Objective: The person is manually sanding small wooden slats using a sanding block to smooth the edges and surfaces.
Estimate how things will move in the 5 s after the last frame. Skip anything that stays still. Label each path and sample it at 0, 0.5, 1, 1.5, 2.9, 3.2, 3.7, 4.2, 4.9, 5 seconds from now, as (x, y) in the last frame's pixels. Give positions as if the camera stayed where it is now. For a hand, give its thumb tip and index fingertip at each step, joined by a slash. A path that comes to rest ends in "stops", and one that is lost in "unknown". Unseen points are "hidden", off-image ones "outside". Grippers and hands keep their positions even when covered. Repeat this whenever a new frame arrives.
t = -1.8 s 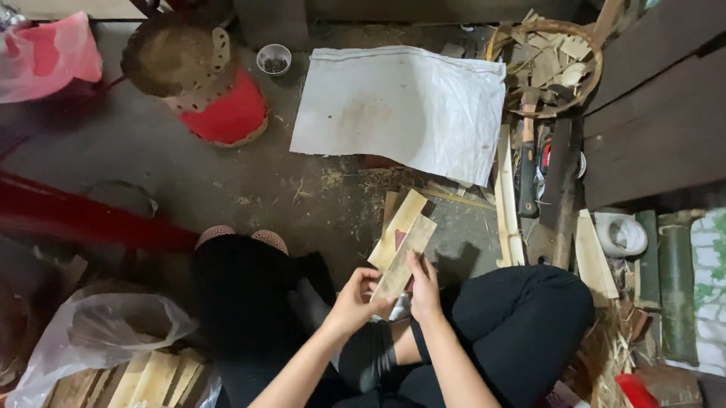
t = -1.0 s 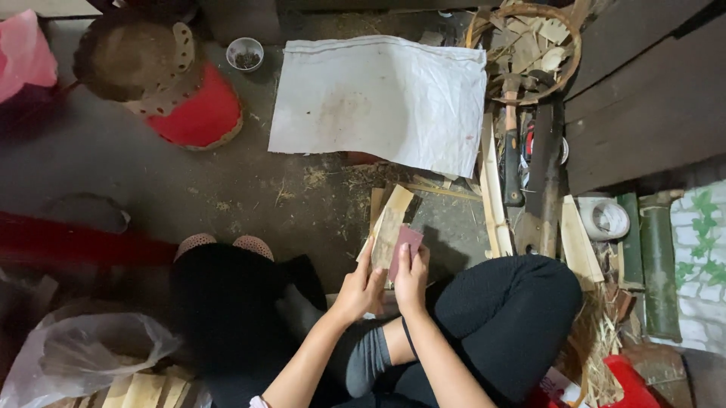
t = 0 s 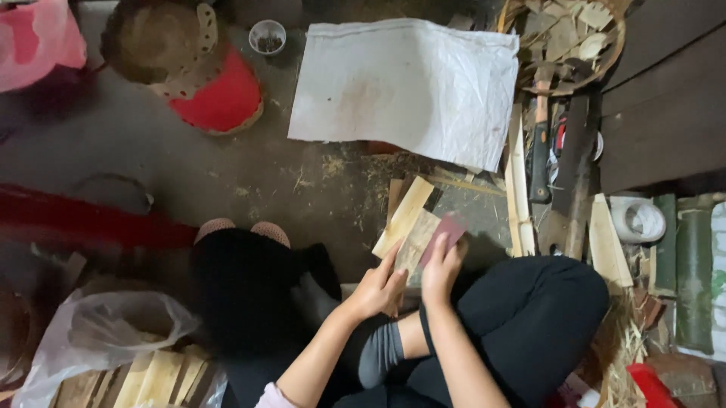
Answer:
pale wooden slat: (414, 246) (421, 253) (412, 243) (399, 257) (409, 240) (411, 241) (412, 245) (411, 243) (420, 246) (418, 244)
folded maroon sandpaper: (444, 239) (456, 234) (442, 211) (419, 221) (426, 237) (441, 209) (441, 216) (438, 225) (458, 217) (461, 206)
left hand: (404, 272)/(405, 240) (411, 278)/(417, 246) (401, 260)/(411, 239) (398, 268)/(403, 239) (398, 276)/(407, 244) (401, 278)/(409, 245) (404, 282)/(413, 249) (402, 282)/(411, 246) (409, 286)/(420, 252) (407, 285)/(418, 251)
right hand: (446, 234)/(450, 231) (454, 231)/(464, 230) (432, 218)/(437, 211) (410, 232)/(416, 231) (419, 250)/(423, 242) (435, 220)/(436, 223) (435, 225)/(439, 221) (433, 234)/(437, 236) (457, 220)/(461, 219) (457, 210)/(459, 213)

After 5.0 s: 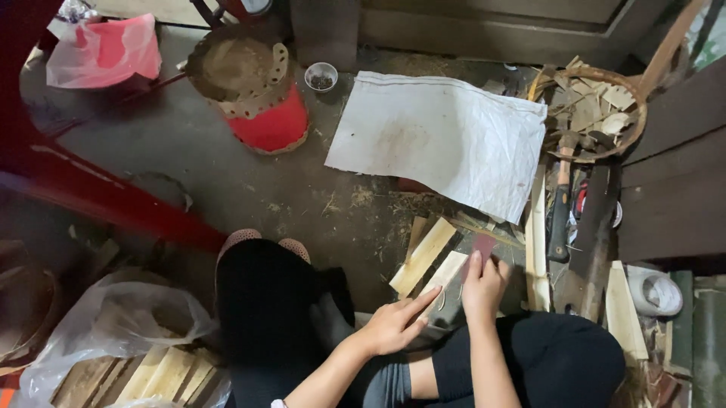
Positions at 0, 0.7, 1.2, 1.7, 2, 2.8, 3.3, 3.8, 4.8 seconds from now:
pale wooden slat: (440, 281) (440, 282) (436, 278) (426, 266) (424, 274) (419, 267) (415, 264) (422, 266) (414, 262)
folded maroon sandpaper: (482, 252) (478, 260) (480, 248) (479, 274) (465, 243) (441, 272) (433, 285) (433, 284) (441, 242)
left hand: (425, 320)/(439, 288) (425, 320)/(439, 290) (421, 320)/(435, 287) (419, 302)/(407, 273) (411, 285)/(414, 273) (404, 283)/(408, 274) (400, 279)/(406, 270) (406, 282)/(409, 276) (401, 277)/(404, 268)
right hand: (478, 255)/(479, 259) (465, 274)/(469, 269) (475, 257)/(472, 259) (485, 278)/(485, 277) (459, 255)/(461, 254) (430, 287)/(432, 294) (419, 299)/(425, 311) (423, 301)/(426, 292) (431, 257)/(433, 262)

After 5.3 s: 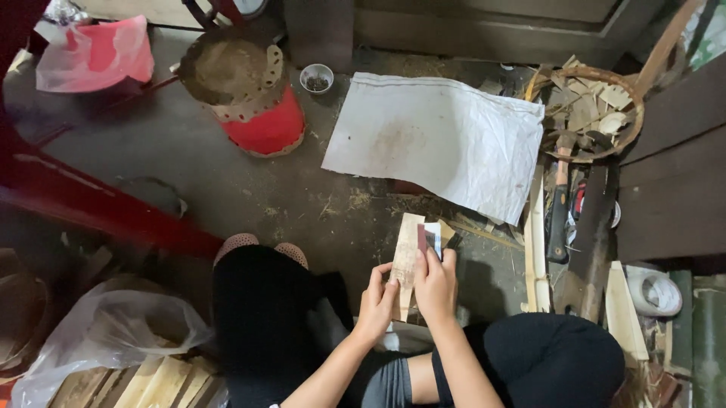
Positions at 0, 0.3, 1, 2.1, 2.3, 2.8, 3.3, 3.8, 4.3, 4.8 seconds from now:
pale wooden slat: (405, 262) (400, 260) (403, 261) (415, 268) (413, 275) (411, 275) (421, 282) (422, 282) (426, 283) (422, 265)
folded maroon sandpaper: (429, 240) (415, 287) (423, 271) (438, 273) (437, 274) (433, 275) (450, 271) (449, 273) (456, 274) (460, 276)
left hand: (395, 279)/(396, 268) (388, 277)/(391, 267) (393, 277)/(394, 267) (417, 297)/(407, 266) (408, 286)/(408, 271) (401, 284)/(403, 271) (411, 293)/(411, 278) (408, 296)/(407, 279) (412, 301)/(410, 283) (412, 282)/(408, 264)
right hand: (420, 256)/(423, 253) (407, 303)/(409, 288) (414, 288)/(416, 274) (432, 286)/(430, 292) (433, 284)/(429, 291) (425, 291)/(429, 303) (444, 282)/(443, 294) (439, 284)/(442, 298) (443, 282)/(443, 294) (455, 278)/(450, 288)

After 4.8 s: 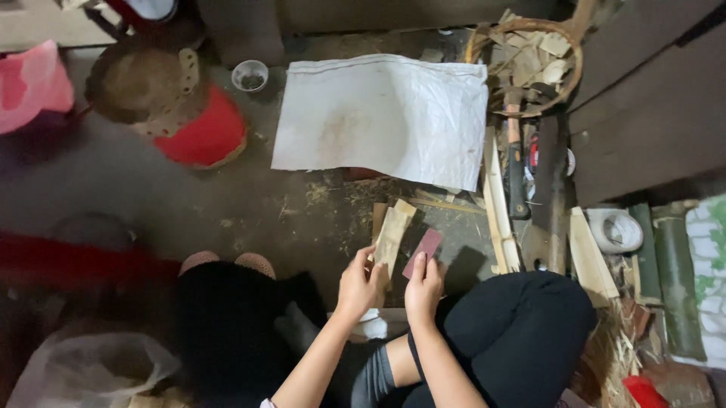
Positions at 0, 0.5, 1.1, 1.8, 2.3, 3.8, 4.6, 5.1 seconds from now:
pale wooden slat: (388, 247) (384, 241) (385, 246) (414, 259) (427, 242) hidden hidden hidden
folded maroon sandpaper: (424, 252) (447, 244) stops
stack of wooden slats: (391, 227) (391, 227) (391, 227) (414, 256) (431, 239) (345, 248) (338, 250) (343, 246)
wide pale wooden slat: (591, 255) (591, 255) (591, 255) (591, 255) (591, 255) (585, 253) (386, 225) (352, 244)
left hand: (380, 265)/(375, 249) (389, 271)/(362, 253) (390, 271)/(368, 264) (392, 291)/(366, 262) (387, 284)/(371, 252) (351, 247)/(335, 237) (322, 230)/(307, 232) (310, 223)/(315, 222)
right hand: (422, 254)/(421, 264) (417, 257)/(432, 244) (416, 263)/(422, 257) (409, 256)/(409, 249) (414, 251)/(420, 235) (570, 276)/(610, 268) (410, 260)/(417, 248) (367, 270)/(371, 252)

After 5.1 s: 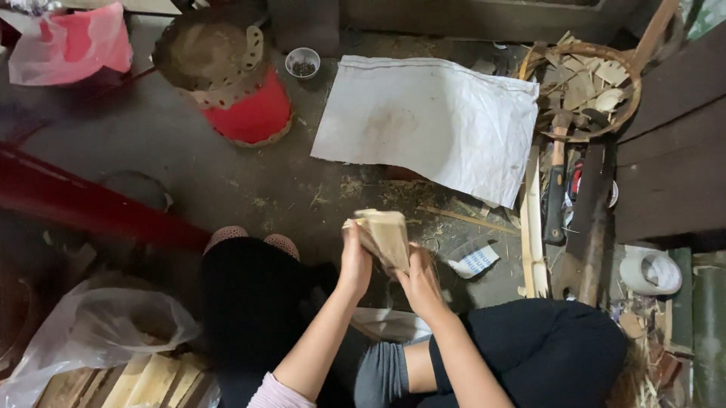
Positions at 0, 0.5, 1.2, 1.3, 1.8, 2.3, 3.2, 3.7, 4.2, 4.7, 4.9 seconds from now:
stack of wooden slats: (377, 240) (412, 253) (407, 252) (409, 253) (411, 252) (412, 260) (417, 255) (398, 255) (412, 266) (413, 262) (400, 252)
dark brown wooden slat: hidden hidden hidden hidden (404, 245) (409, 243) (720, 338) (672, 303) stops
left hand: (353, 212)/(352, 213) (441, 289)/(405, 216) (428, 267)/(412, 224) (429, 269)/(413, 222) (439, 269)/(401, 221) (440, 276)/(424, 237) (433, 262)/(400, 227) (423, 258)/(392, 223) (440, 280)/(413, 232) (427, 275)/(414, 241) (422, 263)/(397, 240)
right hand: (396, 268)/(403, 251) (390, 264)/(428, 226) (423, 265)/(425, 256) (425, 264)/(425, 254) (427, 261)/(422, 251) (413, 272)/(427, 256) (723, 345)/outside (398, 278)/(424, 226) (398, 267)/(412, 250) (409, 260)/(412, 253) (416, 256)/(416, 239)

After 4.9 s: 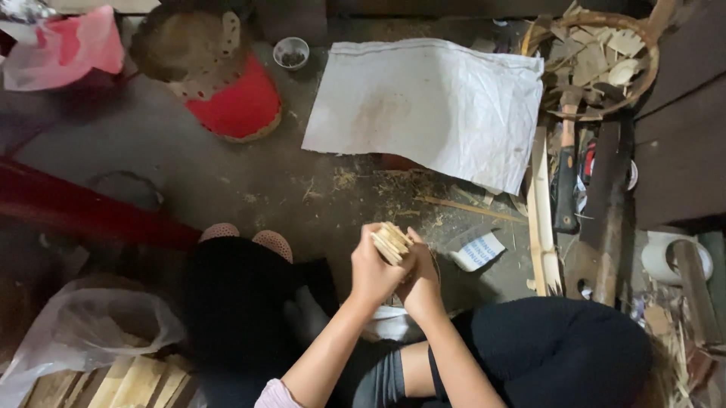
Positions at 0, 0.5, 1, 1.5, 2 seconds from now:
stack of wooden slats: (391, 244) (275, 174) (281, 176) stops
left hand: (414, 254)/(387, 231) (293, 148)/(251, 137) (290, 214)/(258, 173) (277, 288)/(267, 259) (284, 277)/(292, 267)
right hand: (409, 247)/(410, 230) (373, 290)/(397, 238) (390, 313)/(398, 265) (435, 336)/(439, 322) (528, 228)/(561, 233)

